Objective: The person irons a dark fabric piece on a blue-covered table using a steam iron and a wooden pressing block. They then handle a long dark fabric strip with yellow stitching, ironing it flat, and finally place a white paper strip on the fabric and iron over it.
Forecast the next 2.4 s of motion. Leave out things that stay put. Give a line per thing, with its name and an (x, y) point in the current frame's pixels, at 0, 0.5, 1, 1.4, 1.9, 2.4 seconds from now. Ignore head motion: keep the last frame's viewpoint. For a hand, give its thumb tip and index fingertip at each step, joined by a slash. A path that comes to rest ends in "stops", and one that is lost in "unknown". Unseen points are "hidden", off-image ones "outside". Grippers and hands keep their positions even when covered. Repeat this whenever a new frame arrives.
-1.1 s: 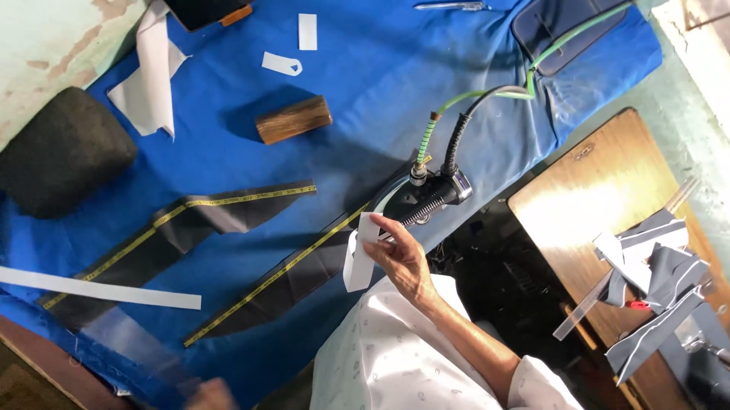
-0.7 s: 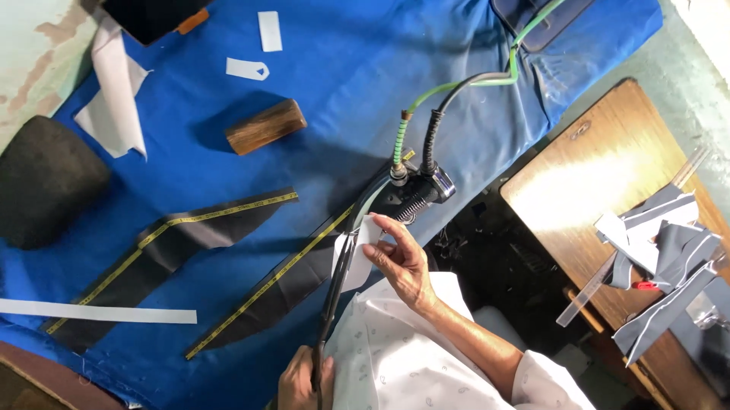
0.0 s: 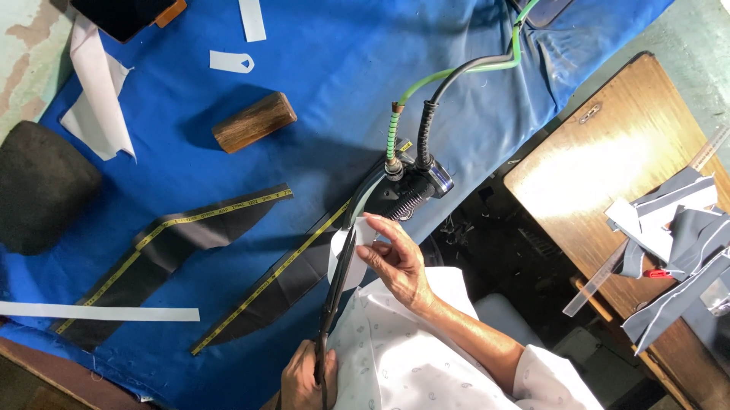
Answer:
large dark tailor's scissors: (331, 305) (328, 306) (327, 306) (325, 305) (325, 306) (192, 358)
white paper strip: (352, 254) (345, 255) (344, 256) (341, 260) (338, 262) (250, 317)
left hand: (333, 349)/(326, 350) (330, 349)/(327, 358) (328, 348)/(326, 357) (328, 348)/(326, 359) (326, 347)/(325, 360) (230, 364)/(244, 373)
right hand: (363, 253)/(369, 219) (355, 254)/(359, 220) (351, 254)/(355, 220) (345, 258)/(346, 226) (342, 258)/(342, 226) (261, 310)/(243, 259)

